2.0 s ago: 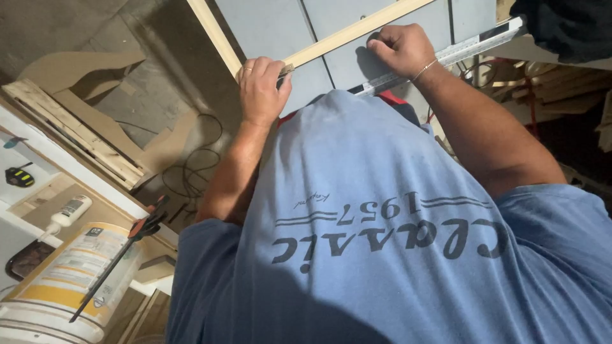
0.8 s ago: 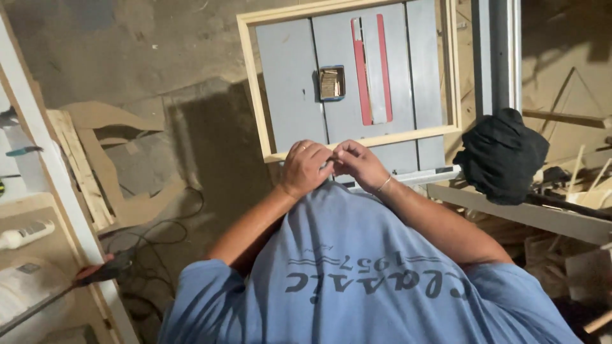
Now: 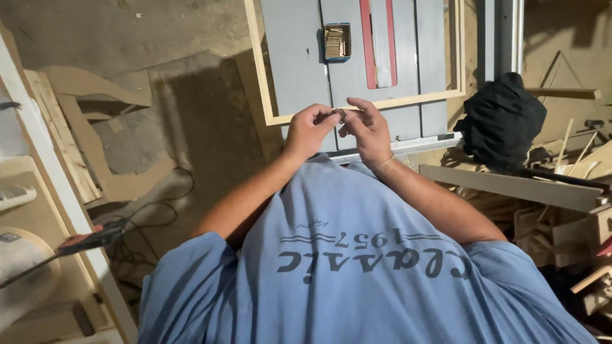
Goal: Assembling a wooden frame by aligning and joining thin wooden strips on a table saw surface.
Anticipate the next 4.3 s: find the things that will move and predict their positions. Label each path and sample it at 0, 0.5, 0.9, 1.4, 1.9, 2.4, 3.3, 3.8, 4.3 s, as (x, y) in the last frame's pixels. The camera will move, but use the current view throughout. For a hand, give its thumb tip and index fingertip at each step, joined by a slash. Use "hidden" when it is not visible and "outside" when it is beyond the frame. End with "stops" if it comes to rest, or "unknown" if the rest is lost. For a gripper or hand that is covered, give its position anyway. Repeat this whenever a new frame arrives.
light wooden rectangular frame: (378, 104) (368, 105) (368, 102) (350, 59) (382, 68) (414, 62) outside outside (538, 13)
small brass hinge: (339, 115) (324, 118) (312, 138) (329, 79) (409, 48) (481, 37) (519, 48) (471, 79) (386, 111)
left hand: (339, 116)/(336, 114) (324, 118)/(324, 124) (312, 137)/(313, 139) (337, 82)/(336, 89) (418, 53)/(409, 59) (483, 42)/(468, 48) (520, 57)/(506, 57) (468, 86)/(467, 84) (384, 113)/(387, 108)
right hand: (348, 116)/(350, 100) (350, 123)/(349, 101) (377, 110)/(376, 100) (404, 81)/(402, 80) (411, 112)/(413, 107) (423, 114)/(417, 104) (412, 108)/(411, 99) (378, 115)/(384, 109) (348, 125)/(351, 124)

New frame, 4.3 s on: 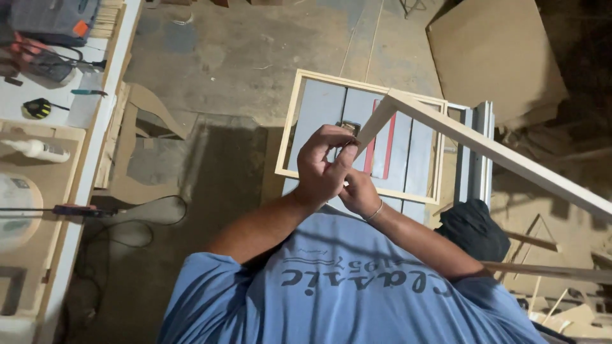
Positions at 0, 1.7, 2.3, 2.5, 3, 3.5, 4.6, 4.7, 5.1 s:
light wooden rectangular frame: (478, 143) (449, 194) (423, 203) (428, 117) (428, 127) (432, 126) (428, 141) (429, 141) (430, 130)
small brass hinge: (352, 142) hidden (305, 139) (304, 136) (310, 129) (312, 127) (311, 136) (311, 136) (315, 131)
right hand: (335, 181)/(337, 181) (342, 154)/(341, 152) (316, 172)/(308, 167) (311, 171)/(308, 163) (320, 130)/(317, 116) (322, 128)/(321, 118) (322, 132)/(319, 127) (322, 133)/(319, 127) (326, 132)/(323, 124)

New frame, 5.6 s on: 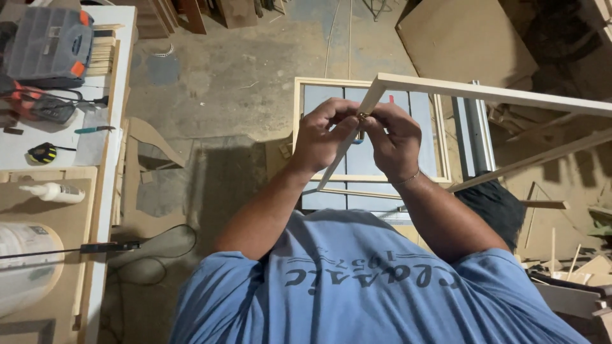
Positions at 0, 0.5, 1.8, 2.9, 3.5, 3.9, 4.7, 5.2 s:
light wooden rectangular frame: (473, 91) (477, 79) (490, 89) (496, 101) (472, 97) (477, 98) (488, 101) (491, 100)
left hand: (360, 121)/(363, 112) (360, 126)/(364, 120) (355, 126)/(365, 118) (356, 121)/(363, 124) (354, 121)/(367, 116) stops
right hand: (367, 115)/(364, 111) (366, 121)/(372, 123) (359, 131)/(361, 131) (358, 129)/(367, 131) (368, 123)/(374, 125) (368, 121)/(376, 124) (368, 128)/(376, 127) (364, 127)/(375, 125)

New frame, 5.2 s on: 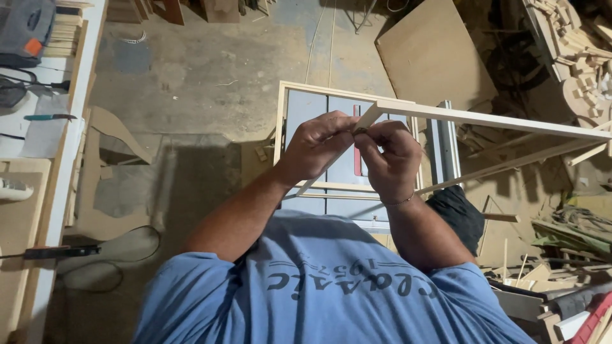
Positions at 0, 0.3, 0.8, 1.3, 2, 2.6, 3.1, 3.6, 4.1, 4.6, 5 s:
light wooden rectangular frame: (483, 119) (478, 119) (473, 118) (477, 119) (482, 110) (463, 105) (451, 106) (487, 109) (483, 113) (492, 114) (491, 116)
small brass hinge: (360, 131) (360, 131) (360, 130) (359, 131) (359, 125) (362, 118) (363, 121) (373, 124) (363, 128) stops
left hand: (353, 135)/(367, 124) (351, 133)/(366, 126) (351, 135)/(365, 124) (358, 138)/(364, 128) (359, 127)/(361, 121) (363, 122)/(362, 120) (362, 123)/(363, 118) (372, 126)/(375, 117) (366, 134)/(364, 126) (372, 137)/(371, 132) (373, 138)/(370, 131)
right hand: (359, 136)/(370, 135) (359, 136)/(367, 136) (360, 136)/(369, 135) (360, 136)/(366, 136) (358, 149)/(362, 151) (366, 193)/(378, 205) (367, 185)/(381, 196) (367, 138)/(368, 115) (369, 128)/(362, 123) (364, 131)/(365, 128) (364, 137)/(364, 131)

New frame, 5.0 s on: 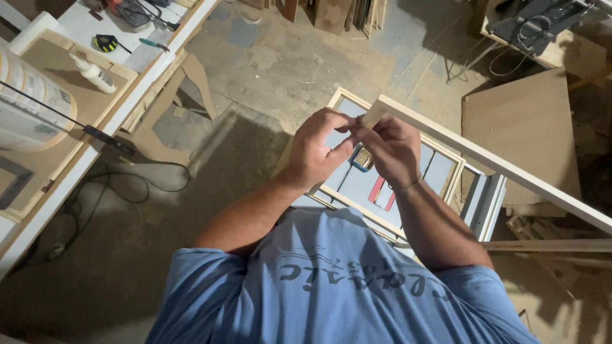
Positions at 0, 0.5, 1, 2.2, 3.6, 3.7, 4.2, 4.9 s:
right hand: (354, 132)/(357, 126) (352, 130)/(359, 127) (355, 128)/(358, 123) (364, 124)/(362, 119) (366, 125)/(364, 120) (366, 125)/(362, 119) (366, 130)/(362, 121) (362, 132)/(357, 126)

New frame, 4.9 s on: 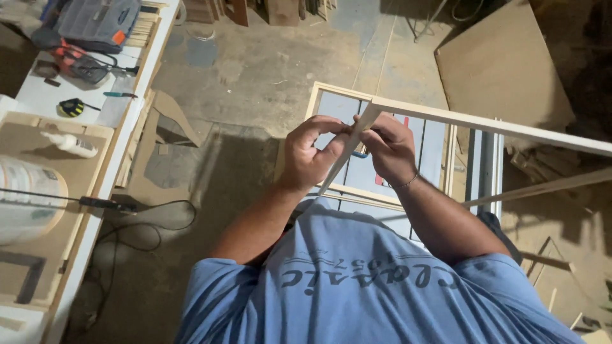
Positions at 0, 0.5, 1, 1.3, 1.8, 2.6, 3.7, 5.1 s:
light wooden rectangular frame: (483, 123) (478, 121) (480, 122) (480, 124) (479, 124) (480, 118) (465, 122) (467, 162)
small brass hinge: (351, 129) (352, 128) (357, 128) (356, 130) (357, 132) (356, 133) (359, 137) (353, 144)
left hand: (349, 136)/(346, 132) (349, 134)/(348, 136) (350, 133)/(351, 128) (350, 133)/(349, 132) (350, 135)/(351, 135) (350, 138)/(351, 136) (347, 135)/(360, 144) (344, 150)/(346, 139)
right hand: (359, 131)/(353, 126) (360, 131)/(352, 130) (356, 132)/(352, 127) (355, 132)/(354, 124) (358, 132)/(352, 123) (361, 132)/(357, 119) (354, 142)/(365, 117) (357, 145)/(355, 139)

